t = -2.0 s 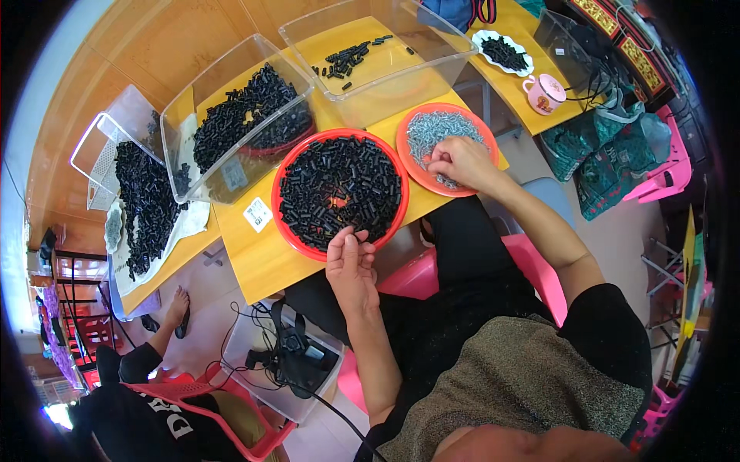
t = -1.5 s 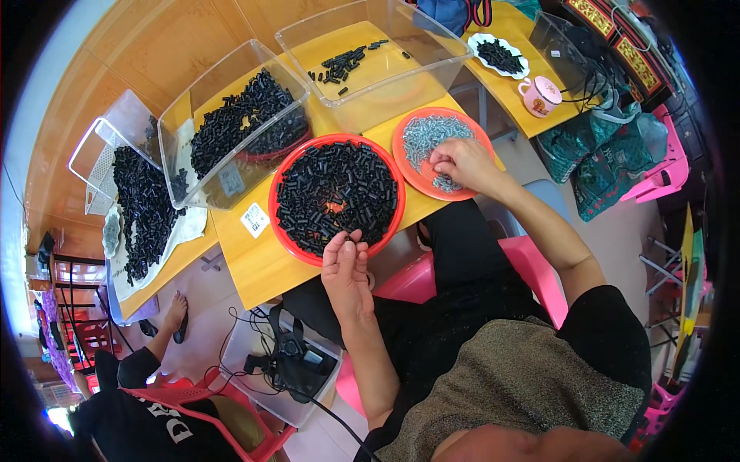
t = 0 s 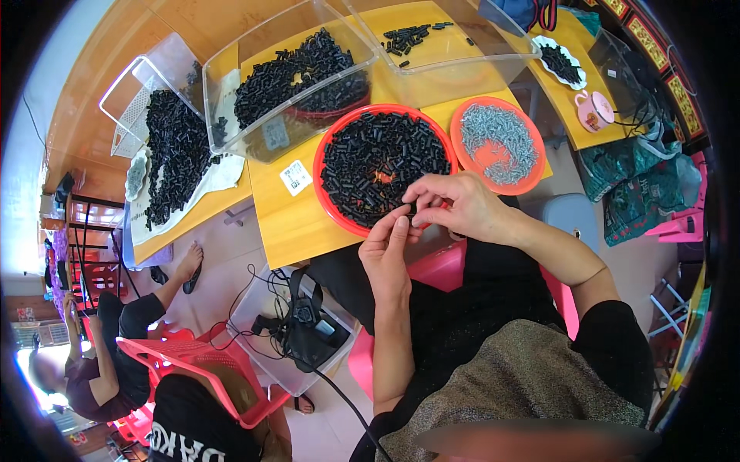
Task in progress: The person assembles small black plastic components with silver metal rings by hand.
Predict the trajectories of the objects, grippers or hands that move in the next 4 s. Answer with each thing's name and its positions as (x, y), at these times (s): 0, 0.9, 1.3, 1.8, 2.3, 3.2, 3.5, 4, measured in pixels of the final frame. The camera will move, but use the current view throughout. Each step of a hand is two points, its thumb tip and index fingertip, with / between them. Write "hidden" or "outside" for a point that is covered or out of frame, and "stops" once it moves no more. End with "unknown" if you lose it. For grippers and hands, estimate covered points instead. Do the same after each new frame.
small black plastic clip half: (410, 214) (385, 213) (384, 214) (383, 216) (385, 218) (395, 224) (398, 224) (406, 225)
small black plastic clip half: hidden hidden hidden (393, 215) (392, 214) (399, 217) (404, 217) (410, 224)
left hand: (402, 219)/(402, 205) (374, 217)/(376, 206) unknown
right hand: (423, 218)/(417, 203) (385, 168)/(394, 164) (394, 180)/(396, 184) (408, 222)/(394, 207) (408, 223)/(396, 201) (412, 230)/(400, 204) (415, 228)/(404, 204) (419, 240)/(409, 213)

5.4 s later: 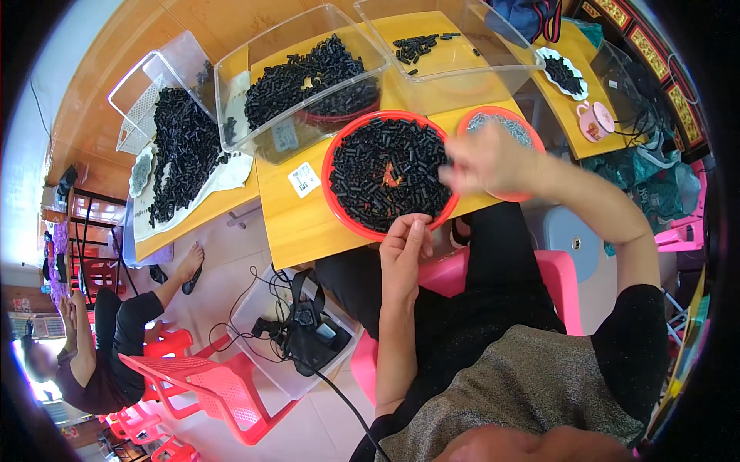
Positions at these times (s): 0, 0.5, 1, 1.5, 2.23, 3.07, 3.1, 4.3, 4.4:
small black plastic clip half: hidden hidden (382, 222) (404, 220) (419, 214) (394, 222) (393, 222) (382, 224) (382, 222)
left hand: (419, 222)/(428, 219) (399, 219)/(408, 217) (397, 223)/(382, 207) (405, 223)/(407, 209) (419, 218)/(425, 208) (389, 222)/(391, 220) (388, 222)/(390, 220) (372, 224)/(378, 217) (369, 224)/(375, 215)
right hand: (447, 175)/(469, 157) (399, 165)/(401, 159) (390, 198)/(395, 192) (499, 164)/(501, 162) (509, 155)/(510, 155) (401, 221)/(403, 216) (401, 221)/(402, 216) (393, 222)/(387, 213) (396, 221)/(390, 212)

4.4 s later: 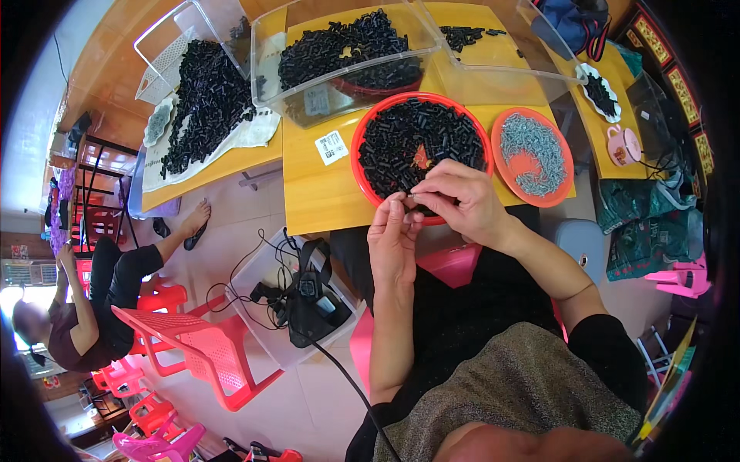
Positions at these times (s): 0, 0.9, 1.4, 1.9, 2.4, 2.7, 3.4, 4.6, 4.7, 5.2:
left hand: (394, 202)/(401, 194) (400, 204)/(403, 196) (433, 208)/(422, 198) (400, 203)/(403, 195) (395, 202)/(397, 195) (394, 202)/(396, 196) (414, 197)/(414, 191) (434, 156)/(429, 153) (431, 153)/(427, 150) (391, 189)/(398, 177)
right hand: (424, 203)/(420, 194) (431, 197)/(430, 190) (454, 216)/(450, 210) (425, 180)/(426, 176) (456, 136)/(453, 134) (463, 165)/(461, 163) (459, 182)/(463, 179) (463, 181)/(465, 179) (464, 174)/(466, 173) (457, 181)/(461, 179)

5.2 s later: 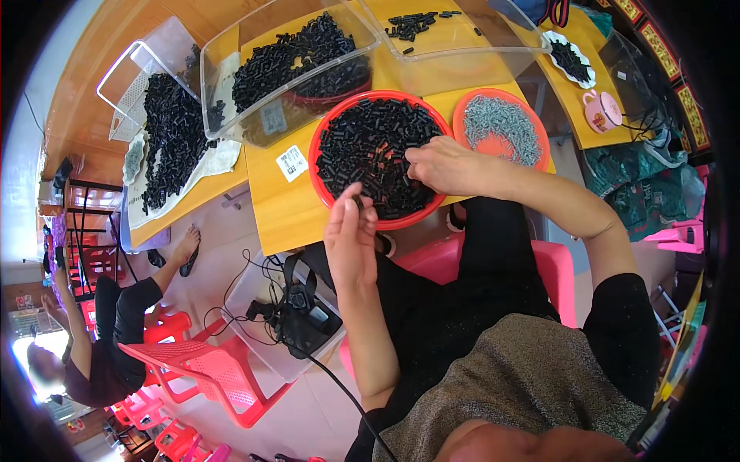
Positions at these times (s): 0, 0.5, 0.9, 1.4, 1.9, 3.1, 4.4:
small black plastic clip half: (357, 202) (370, 220) (380, 220) (401, 232) (394, 223) (377, 223) (377, 228)
left hand: (350, 199)/(357, 185) (363, 225)/(365, 208) (374, 225)/(373, 212) (396, 236)/(398, 222) (392, 227)/(390, 213) (366, 224)/(370, 210) (367, 231)/(366, 214)
right hand: (423, 177)/(427, 174) (421, 178)/(426, 177) (398, 224)/(400, 218) (412, 234)/(410, 225) (406, 230)/(405, 222) (384, 197)/(374, 190) (393, 235)/(388, 225)

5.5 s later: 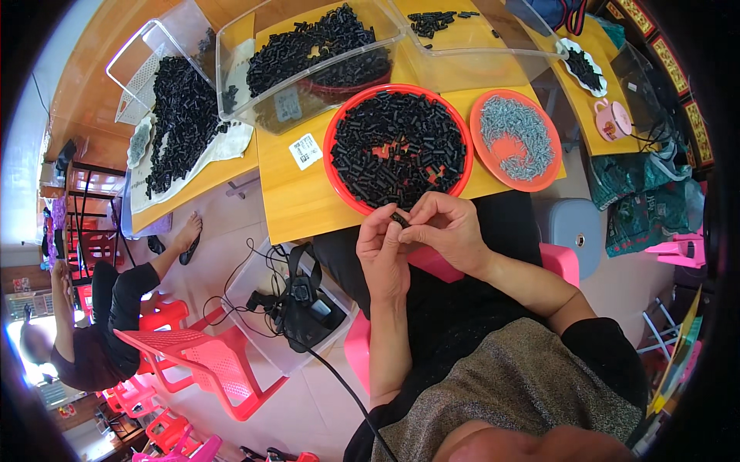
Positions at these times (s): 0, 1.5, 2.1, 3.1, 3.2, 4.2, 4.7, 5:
small black plastic clip half: (399, 219) (428, 238) hidden hidden hidden hidden hidden hidden
small black plastic clip half: (404, 222) (430, 239) hidden hidden hidden hidden hidden hidden
small black plastic clip half: hidden hidden hidden (399, 188) (399, 188) (380, 214) stops
left hand: (394, 223)/(388, 205) (430, 232)/(421, 198) (413, 222)/(403, 194) (390, 215)/(387, 196) (393, 214)/(389, 195) (369, 214)/(373, 201) (367, 217)/(370, 205) (366, 218)/(369, 206)
right hand: (406, 233)/(416, 227) (434, 250)/(446, 224) (434, 66)/(452, 62) (403, 179)/(407, 177) (407, 193)/(411, 191) (414, 127)/(413, 125) (401, 142)/(401, 138) (415, 130)/(416, 128)

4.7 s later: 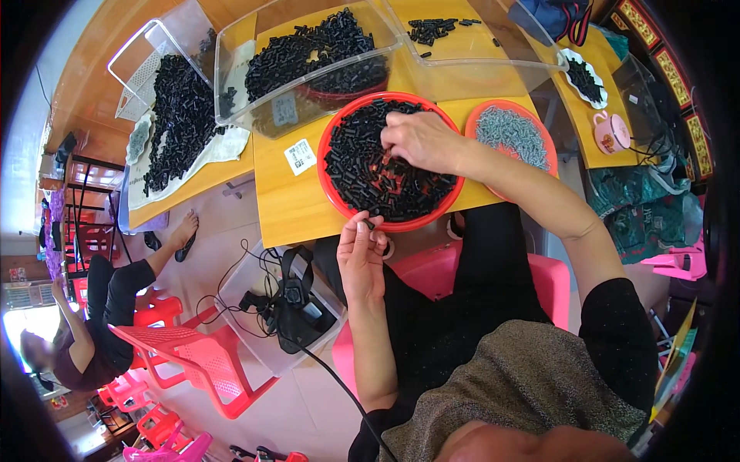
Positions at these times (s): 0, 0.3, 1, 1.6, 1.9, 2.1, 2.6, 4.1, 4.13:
small black plastic clip half: (369, 224) (368, 224) (368, 219) (368, 218) (368, 218) (372, 219) (390, 220) (373, 222) (369, 222)
left hand: (359, 225)/(363, 213) (358, 225)/(362, 214) (363, 225)/(362, 209) (360, 223)/(361, 208) (361, 223)/(361, 208) (367, 223)/(364, 209) (386, 225)/(384, 209) (367, 229)/(365, 211) (364, 229)/(362, 210)
right hand: (395, 151)/(396, 146) (410, 140)/(411, 137) (391, 147)/(394, 146) (392, 160)/(396, 156) (390, 228)/(390, 221) (387, 227)/(387, 214) (403, 219)/(406, 201) (386, 187)/(390, 182) (388, 196)/(392, 190)

